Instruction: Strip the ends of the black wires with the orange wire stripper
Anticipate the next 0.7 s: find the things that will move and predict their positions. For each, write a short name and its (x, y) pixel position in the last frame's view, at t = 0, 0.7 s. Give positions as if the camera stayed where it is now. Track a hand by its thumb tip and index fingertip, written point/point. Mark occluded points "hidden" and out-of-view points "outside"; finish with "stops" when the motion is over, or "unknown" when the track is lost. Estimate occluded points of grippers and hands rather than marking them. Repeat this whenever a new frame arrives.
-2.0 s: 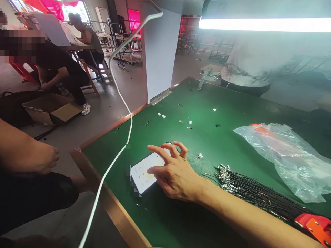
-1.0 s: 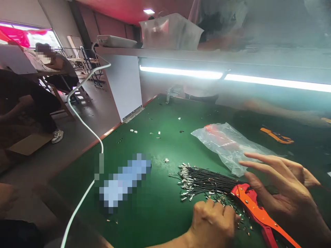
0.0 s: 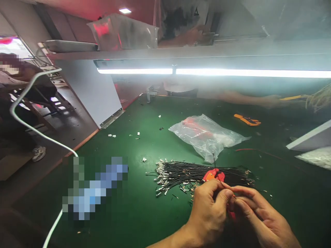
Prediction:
single black wire: (216, 175) (191, 170)
left hand: (229, 193)/(238, 197) (203, 172)/(200, 178)
right hand: (233, 198)/(229, 190) (230, 225)/(239, 195)

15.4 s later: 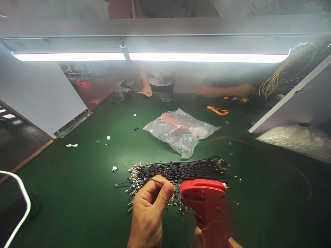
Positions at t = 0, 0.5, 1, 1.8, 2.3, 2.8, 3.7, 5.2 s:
orange and red wire stripper: hidden hidden hidden (213, 181) (214, 179) (228, 171) (224, 181) (204, 190)
single black wire: (160, 182) (160, 182) (156, 192) hidden hidden hidden (156, 211) hidden
left hand: (170, 182)/(171, 193) (171, 181)/(172, 194) (178, 188)/(179, 194) (207, 219)/(211, 220) unknown

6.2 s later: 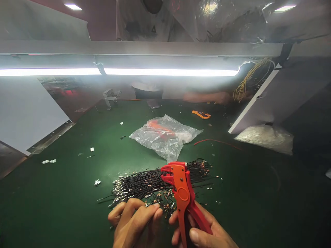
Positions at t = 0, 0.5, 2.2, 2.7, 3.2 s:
orange and red wire stripper: (183, 193) (185, 196) (200, 185) (200, 185) (198, 198)
right hand: (191, 235)/(174, 221) (194, 247)/(174, 222) (203, 239)/(186, 198) (206, 246)/(184, 198) (199, 247)/(182, 205)

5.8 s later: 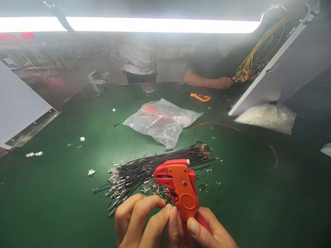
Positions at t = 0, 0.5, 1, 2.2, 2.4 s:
orange and red wire stripper: (185, 196) hidden hidden (206, 175) (209, 189)
single black wire: hidden (163, 226) (149, 214) (135, 200) (106, 195)
left hand: (160, 201)/(169, 211) (163, 200)/(173, 211) (161, 196)/(168, 209) (158, 191)/(163, 200) (136, 186)/(143, 195)

